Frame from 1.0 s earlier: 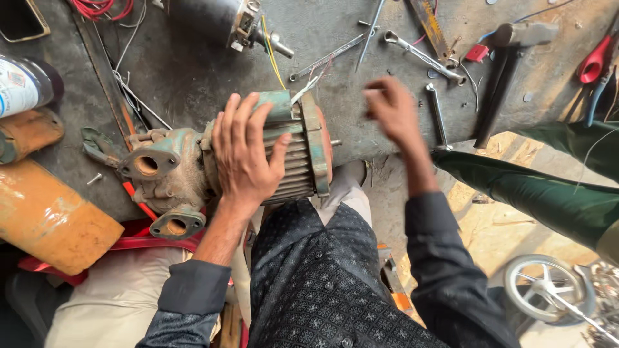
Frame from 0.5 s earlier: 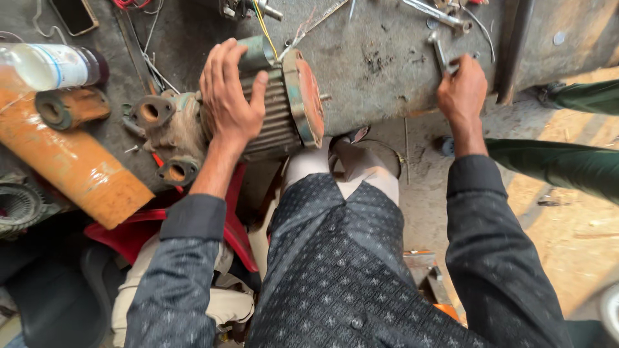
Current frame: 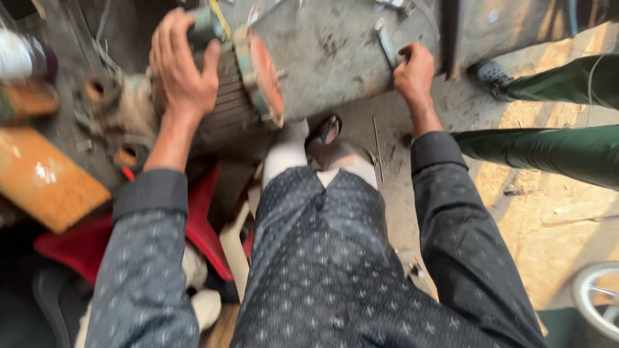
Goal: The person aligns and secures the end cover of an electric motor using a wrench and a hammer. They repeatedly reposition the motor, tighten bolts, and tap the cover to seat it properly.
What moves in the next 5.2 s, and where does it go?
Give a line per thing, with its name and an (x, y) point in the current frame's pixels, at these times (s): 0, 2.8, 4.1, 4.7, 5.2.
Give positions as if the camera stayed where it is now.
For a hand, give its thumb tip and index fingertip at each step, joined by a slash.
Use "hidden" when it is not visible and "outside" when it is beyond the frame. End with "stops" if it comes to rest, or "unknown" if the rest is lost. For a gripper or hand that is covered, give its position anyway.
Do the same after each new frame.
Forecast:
ribbed electric pump motor with red end cover: (198, 92) (209, 108) (234, 97) (251, 93) (263, 99)
silver offset ring wrench: (392, 53) (301, 139) (309, 131) (321, 137) (326, 138)
left hand: (217, 46)/(191, 18) (218, 58)/(196, 50) (269, 69)/(271, 46) (287, 63)/(288, 38) (288, 64)/(291, 39)
right hand: (396, 47)/(397, 40) (298, 133)/(293, 133) (312, 142)/(306, 129) (317, 149)/(314, 142) (325, 152)/(324, 134)

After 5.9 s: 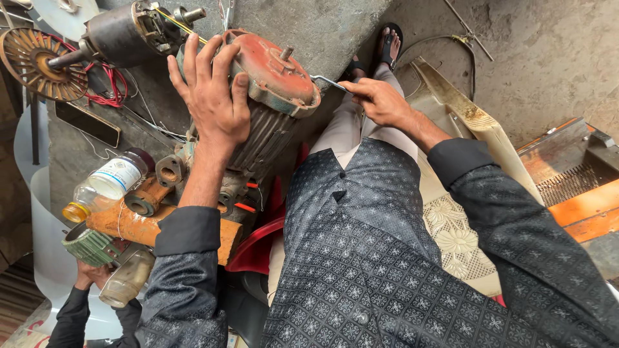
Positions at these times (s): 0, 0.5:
right hand: (357, 101)/(339, 83) (341, 92)/(342, 88)

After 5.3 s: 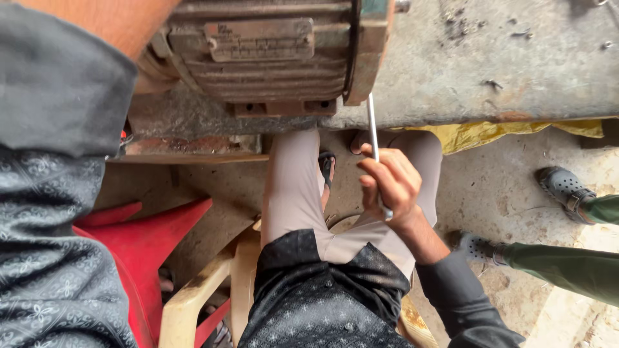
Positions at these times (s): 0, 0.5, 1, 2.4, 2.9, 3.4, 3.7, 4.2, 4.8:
ribbed electric pump motor with red end cover: hidden hidden (236, 5) (229, 3) outside outside outside outside outside
silver offset ring wrench: (375, 153) (409, 99) (538, 57) outside outside outside outside outside outside
right hand: (362, 169)/(366, 162) (369, 71)/(373, 102) outside/(489, 19) outside outside outside outside outside outside

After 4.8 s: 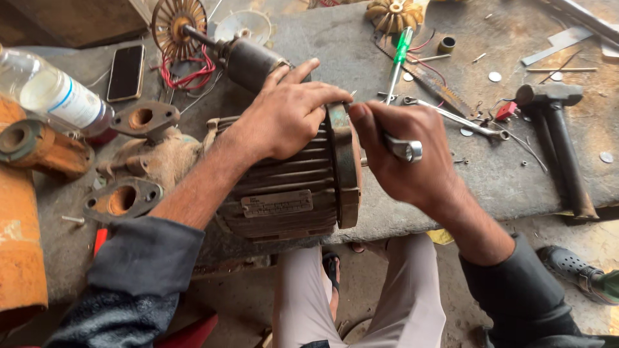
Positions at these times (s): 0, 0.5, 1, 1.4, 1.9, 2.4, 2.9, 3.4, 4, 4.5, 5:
ribbed electric pump motor with red end cover: (251, 174) (254, 168) (253, 170) (250, 171) (252, 172) (253, 179) (277, 172) (275, 178) (254, 174) (263, 170) (267, 178)
silver offset ring wrench: (382, 130) (347, 43) (383, 63) (352, 96) (416, 114) (425, 147) stops
steel hammer with dark handle: (563, 140) (563, 140) (563, 140) (563, 140) (563, 140) (555, 168) (546, 199) (535, 236) (459, 211) (392, 255) (468, 197)
left hand: (320, 107)/(344, 95) (317, 102)/(332, 87) (319, 105)/(333, 90) (316, 100)/(334, 88) (314, 105)/(331, 96) (316, 105)/(328, 94) (323, 106)/(331, 94) (341, 118)/(341, 99) (332, 105)/(332, 81) (332, 109)/(332, 88) (329, 113)/(330, 85)
right hand: (354, 108)/(359, 129) (327, 0)/(329, 10) outside/(402, 47) (406, 91)/(378, 99) (504, 85)/(447, 121) (490, 113)/(506, 101) (537, 114)/(547, 112) (555, 230)/(533, 251) (451, 208)/(448, 227) (400, 250)/(401, 243) (444, 190)/(455, 181)

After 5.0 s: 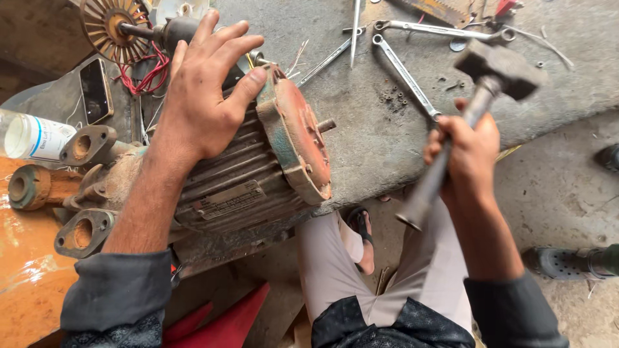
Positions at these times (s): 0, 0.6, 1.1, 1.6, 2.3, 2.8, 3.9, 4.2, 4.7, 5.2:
ribbed electric pump motor with red end cover: (218, 169) (203, 169) (220, 163) (209, 174) (206, 174) (221, 164) (206, 171) (208, 169) (217, 177) (216, 174)
steel hammer with dark handle: (466, 124) (520, 151) (483, 173) (399, 212) (396, 139) (413, 210) (525, 105) (518, 112) stops
left hand: (260, 78)/(257, 43) (254, 79)/(255, 49) (263, 72)/(262, 69) (251, 76)/(255, 69) (242, 85)/(255, 68) (254, 90)/(252, 97) (248, 77)/(255, 62) (288, 70)/(269, 59) (288, 53)/(288, 36) (297, 52)/(296, 44)
right hand: (433, 124)/(448, 109) (515, 107)/(517, 124) (470, 181)/(468, 157) (384, 220)/(383, 199) (381, 151)/(376, 135) (387, 226)/(390, 201) (510, 97)/(537, 94) (358, 172)/(346, 160) (314, 169)/(312, 161) (309, 167)/(312, 162)

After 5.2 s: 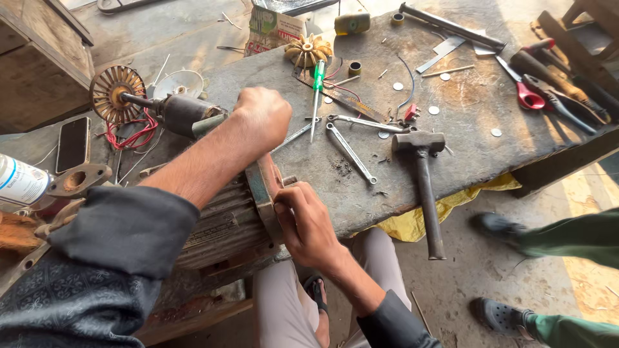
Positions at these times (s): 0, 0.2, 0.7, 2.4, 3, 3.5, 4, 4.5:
ribbed electric pump motor with red end cover: (198, 213) (198, 207) (198, 213) (198, 209) (207, 208) (206, 209) (214, 206) (213, 207)
left hand: (271, 130)/(270, 125) (261, 139)/(266, 128) (269, 132)/(273, 121) unknown
right hand: (279, 204)/(281, 200) (278, 198)/(281, 198) (282, 200)/(282, 195) (298, 224)/(298, 218) (290, 230)/(293, 223) (291, 235)/(295, 225) (294, 229)/(299, 221) (293, 229)/(298, 220)

